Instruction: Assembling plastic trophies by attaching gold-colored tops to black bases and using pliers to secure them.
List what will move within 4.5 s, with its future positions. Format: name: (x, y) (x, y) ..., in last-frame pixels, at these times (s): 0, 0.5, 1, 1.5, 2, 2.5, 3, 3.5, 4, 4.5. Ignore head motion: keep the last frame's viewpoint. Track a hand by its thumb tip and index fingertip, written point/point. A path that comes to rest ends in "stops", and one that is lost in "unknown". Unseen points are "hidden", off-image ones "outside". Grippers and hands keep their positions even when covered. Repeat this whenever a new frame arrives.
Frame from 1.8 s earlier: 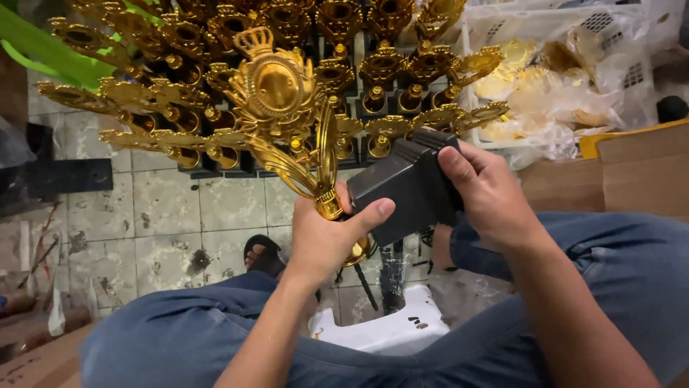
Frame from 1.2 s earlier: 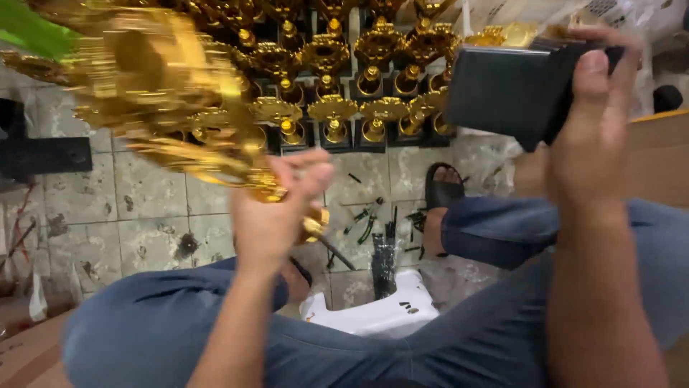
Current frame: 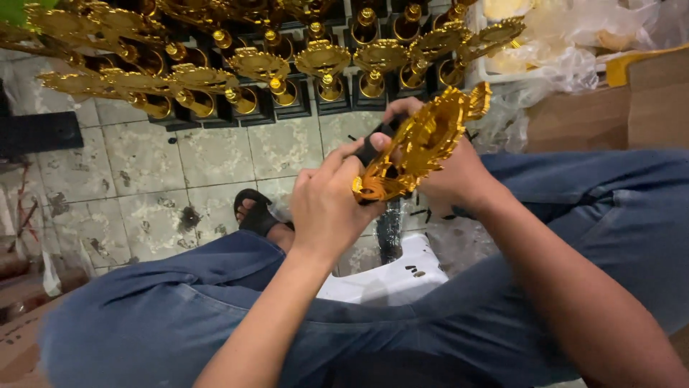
gold trophy top with black rod: (415, 149) (416, 139) (266, 93) (259, 89) (268, 97) (222, 106) (263, 126) (279, 94) (308, 106) (280, 112)
black plastic trophy base: hidden hidden (437, 107) (432, 110) (448, 122) (423, 105) (358, 140) hidden hidden hidden
black plastic trophy base: (375, 145) (379, 147) (389, 140) (380, 140) (390, 138) (379, 56) (354, 70) (379, 135) (388, 143) (378, 135)
left hand: (385, 202)/(360, 177) (389, 206)/(367, 174) (364, 165)/(322, 165) (373, 173)/(325, 171) (371, 158)/(332, 174) (327, 144)/(306, 165) (300, 113)/(310, 143) (353, 164)/(341, 170) (369, 169)/(360, 179) (361, 166)/(346, 179)
right hand: (376, 152)/(388, 127) (386, 134)/(394, 118) (436, 100)/(420, 79) (429, 87)/(411, 82) (428, 56)/(415, 59) (483, 20)/(404, 75) (393, 115)/(393, 114) (387, 104)/(381, 88) (385, 96)/(393, 103) (385, 83)/(388, 87)

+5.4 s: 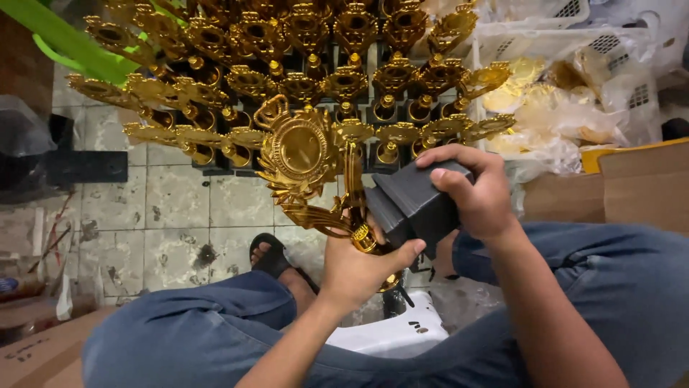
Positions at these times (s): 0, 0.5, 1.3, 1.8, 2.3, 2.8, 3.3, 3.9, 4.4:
gold trophy top with black rod: (318, 181) (313, 188) (311, 184) (291, 182) (304, 204) (301, 204) (361, 293) (380, 308) (365, 286)
black plastic trophy base: (385, 216) (381, 222) (377, 222) (363, 219) (380, 227) (374, 222) (405, 358) (424, 379) (422, 357)
black plastic trophy base: (427, 199) (422, 202) (417, 205) (406, 201) (418, 206) (413, 205) (426, 339) (457, 384) (464, 366)
left hand: (421, 247)/(379, 249) (418, 248)/(375, 249) (408, 246)/(372, 251) (398, 232)/(366, 236) (413, 249)/(382, 237) (413, 242)/(381, 253) outside/(387, 384) (377, 335)/(409, 351) outside/(373, 381)
right hand: (432, 171)/(418, 165) (432, 167)/(414, 160) (434, 167)/(416, 163) (421, 180)/(395, 151) (435, 165)/(427, 161) (418, 161)/(407, 157) (433, 370)/(411, 319) outside/(438, 358) outside/(442, 313)

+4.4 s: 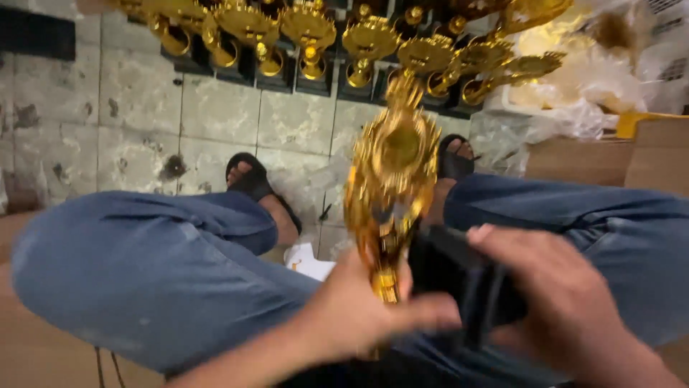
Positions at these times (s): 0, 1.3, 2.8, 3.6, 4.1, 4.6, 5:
gold trophy top with black rod: (390, 199) (358, 164) stops
black plastic trophy base: (447, 280) (549, 186) (370, 305) (387, 301) (580, 231) (593, 197) (579, 191)
black plastic trophy base: (497, 293) (490, 171) (357, 320) (352, 331) (347, 206) (289, 125) (286, 137)
left hand: (444, 318)/(391, 299) (361, 173)/(352, 165) (387, 355)/(336, 287) (377, 371)/(338, 313) (368, 237)/(323, 151) (296, 134)/(289, 105) (294, 135)/(293, 116)
right hand: (474, 317)/(478, 237) (519, 249)/(595, 168) (359, 310)/(348, 281) (397, 291)/(385, 248) (650, 233)/(586, 175) (650, 213)/(620, 174) (628, 220)/(617, 200)

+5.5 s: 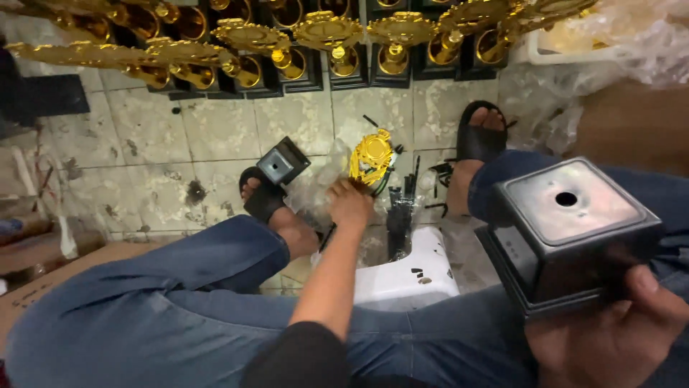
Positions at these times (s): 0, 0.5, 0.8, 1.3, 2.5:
gold trophy top with black rod: (366, 167) (375, 171) (415, 164) (143, 142) (259, 156)
black plastic trophy base: (565, 237) (539, 238) (541, 227) (457, 272) (375, 253)
left hand: (367, 195)/(343, 184) (360, 203)/(350, 193) (384, 204)/(372, 189) (128, 197)/(141, 171) (269, 188)/(285, 186)
right hand: (639, 277)/(617, 242) (612, 270)/(576, 219) (615, 263)/(578, 200) (471, 332)/(544, 197) (362, 290)/(427, 218)

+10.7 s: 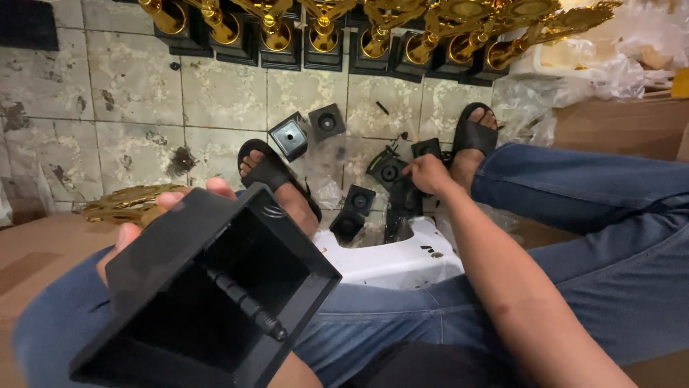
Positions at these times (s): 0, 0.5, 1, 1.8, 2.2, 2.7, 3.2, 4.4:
gold trophy top with black rod: hidden hidden (156, 186) (103, 177) (104, 191) (291, 161) (308, 161) hidden
black plastic trophy base: hidden hidden (245, 228) (237, 240) (265, 222) (394, 191) (386, 193) (416, 207)
black square insert with center hole: (388, 169) (388, 169) (388, 169) (376, 161) (381, 161) (560, 173) (634, 236) (610, 209)
right hand: (417, 166)/(406, 173) (409, 162)/(406, 166) (403, 169)/(412, 182) (377, 186)/(385, 181) (392, 146)/(391, 144) (518, 234)/(541, 184) (503, 257)/(495, 249) (479, 241)/(523, 195)

